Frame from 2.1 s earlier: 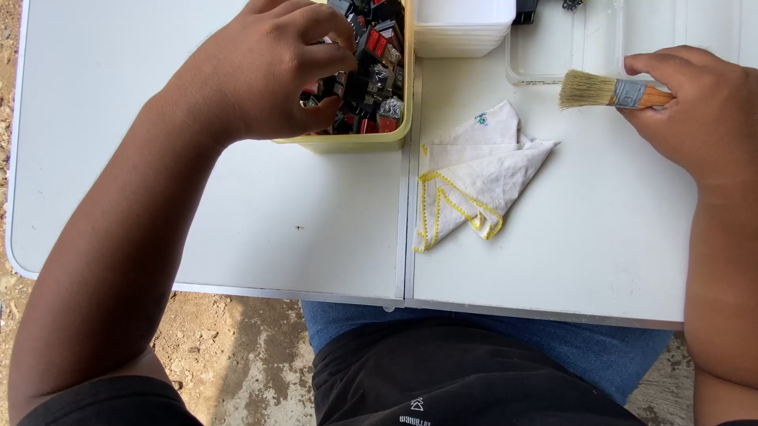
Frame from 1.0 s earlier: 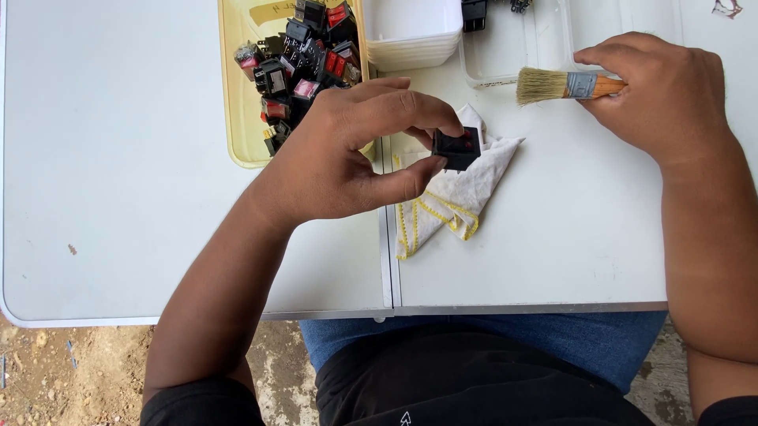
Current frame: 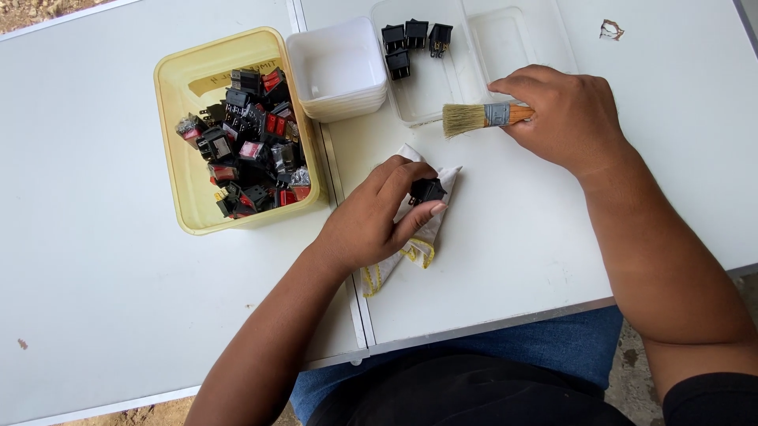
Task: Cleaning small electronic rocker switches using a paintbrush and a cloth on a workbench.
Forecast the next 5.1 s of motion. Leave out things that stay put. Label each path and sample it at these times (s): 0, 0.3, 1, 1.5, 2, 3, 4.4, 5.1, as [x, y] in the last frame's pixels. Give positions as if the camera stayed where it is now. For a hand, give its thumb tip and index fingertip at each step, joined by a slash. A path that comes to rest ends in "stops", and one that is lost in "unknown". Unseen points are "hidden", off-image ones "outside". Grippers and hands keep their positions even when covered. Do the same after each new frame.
wooden-handled paintbrush: [495, 115] [495, 116] [493, 115] [511, 102] [458, 145] [477, 136] [493, 128] [460, 147]
black double rocker switch with red indicators: [426, 191] [421, 198] [412, 184] [405, 164] [408, 174] [405, 162] [402, 170] [408, 171]
left hand: [438, 207]/[432, 177] [430, 224]/[421, 180] [419, 194]/[414, 182] [405, 183]/[384, 135] [411, 185]/[405, 162] [400, 176]/[392, 148] [406, 182]/[400, 155] [412, 187]/[405, 157]
right hand: [515, 107]/[497, 87] [523, 108]/[498, 87] [511, 111]/[496, 87] [488, 138]/[508, 77] [440, 156]/[479, 140] [460, 148]/[500, 131] [478, 143]/[509, 120] [435, 155]/[478, 139]

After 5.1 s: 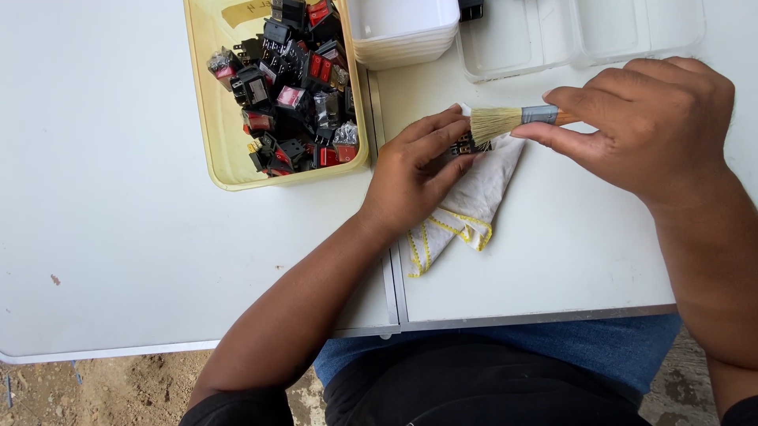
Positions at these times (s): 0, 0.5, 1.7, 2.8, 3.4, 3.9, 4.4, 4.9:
wooden-handled paintbrush: [537, 116] [570, 87] [548, 162] [544, 101] [577, 103] [540, 137] [558, 92] [558, 111]
black double rocker switch with red indicators: [470, 141] [472, 142] [496, 147] [466, 129] [474, 138] [467, 141] [465, 149] [462, 146]
left hand: [472, 160]/[470, 123] [477, 157]/[476, 122] [492, 187]/[490, 141] [461, 147]/[475, 125] [485, 163]/[471, 123] [467, 163]/[473, 112] [476, 166]/[472, 127] [470, 164]/[471, 122]
right hand: [504, 123]/[562, 108] [531, 104]/[595, 79] [500, 159]/[496, 120] [510, 112]/[554, 92] [545, 119]/[575, 82] [515, 150]/[540, 122] [522, 102]/[570, 74] [525, 123]/[560, 90]

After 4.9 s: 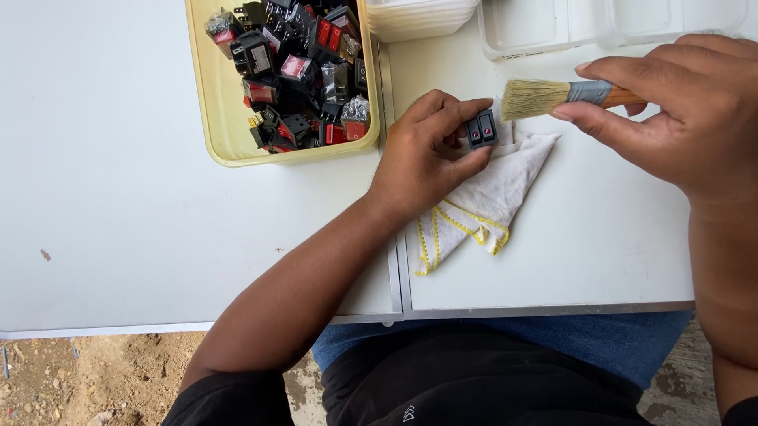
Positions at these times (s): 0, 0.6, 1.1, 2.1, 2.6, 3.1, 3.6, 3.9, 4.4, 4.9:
wooden-handled paintbrush: [585, 95] [583, 88] [560, 146] [582, 90] [582, 97] [578, 123] [592, 66] [573, 103] [656, 48] [640, 52]
black double rocker switch with red indicators: [478, 129] [476, 122] [500, 132] [498, 122] [500, 124] [493, 108] [494, 111] [483, 105] [494, 113] [494, 114]
left hand: [486, 149]/[490, 103] [484, 139]/[485, 95] [498, 154]/[502, 96] [499, 150]/[500, 105] [498, 151]/[501, 99] [489, 134]/[492, 85] [491, 133]/[497, 80] [485, 124]/[480, 87] [493, 134]/[488, 97] [491, 133]/[487, 97]
right hand: [548, 107]/[589, 72] [561, 95]/[590, 75] [552, 143]/[517, 111] [573, 144]/[554, 78] [560, 110]/[569, 68] [559, 148]/[559, 96] [563, 78]/[590, 33] [548, 124]/[562, 76] [660, 53]/[646, 22] [688, 47]/[636, 4]

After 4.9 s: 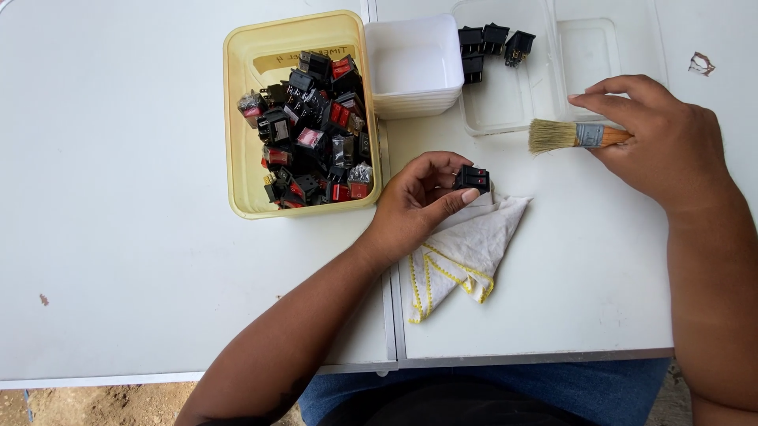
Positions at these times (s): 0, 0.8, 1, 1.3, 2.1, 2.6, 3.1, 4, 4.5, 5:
wooden-handled paintbrush: [586, 135] [570, 132] [582, 133] [593, 130] [533, 171] [529, 191] [538, 163] [565, 166] [560, 171] [564, 172]
right hand: [622, 133]/[578, 100] [550, 130]/[572, 98] [555, 126]/[570, 101] [566, 117]/[573, 100] [512, 173]/[551, 168] [506, 198]/[532, 187] [516, 159]/[556, 161] [538, 169]/[575, 167] [536, 167]/[576, 178] [566, 160]/[573, 187]

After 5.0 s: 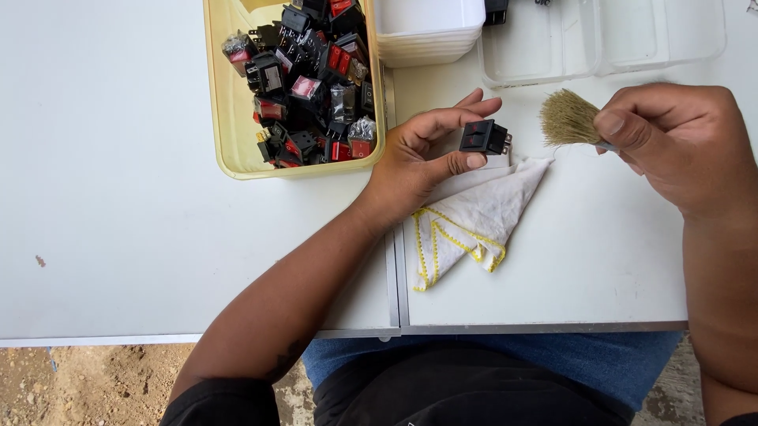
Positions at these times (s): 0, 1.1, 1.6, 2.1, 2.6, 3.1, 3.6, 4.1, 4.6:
wooden-handled paintbrush: [595, 128] [562, 130] [569, 131] [579, 125] [557, 129] [588, 107] [570, 137] [557, 126] [575, 115]
right hand: [600, 113]/[603, 145] [528, 128]/[595, 138] [539, 128]/[598, 137] [549, 126]/[597, 134] [536, 126]/[592, 141] [564, 98]/[609, 117] [549, 136]/[584, 145] [535, 123]/[585, 136] [570, 109]/[592, 129]

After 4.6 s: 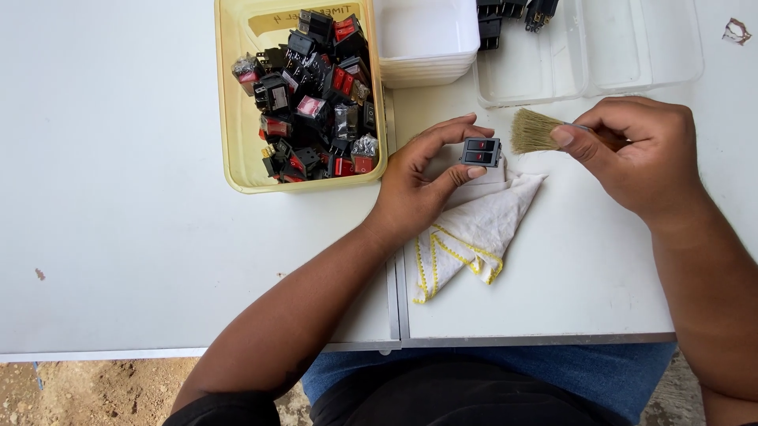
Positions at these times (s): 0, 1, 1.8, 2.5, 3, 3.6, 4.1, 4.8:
wooden-handled paintbrush: [563, 134] [571, 125] [559, 156] [557, 146] [586, 121] [574, 119] [563, 151] [579, 134]
black double rocker switch with red indicators: [481, 151] [491, 161] stops
left hand: [481, 169]/[483, 139] [486, 179]/[488, 152] stops
right hand: [558, 128]/[579, 147] [534, 123]/[595, 126] [521, 170]/[586, 152] [524, 161]/[571, 139] [552, 126]/[602, 122] [539, 124]/[598, 117] [531, 164]/[575, 145] [545, 143]/[595, 128]

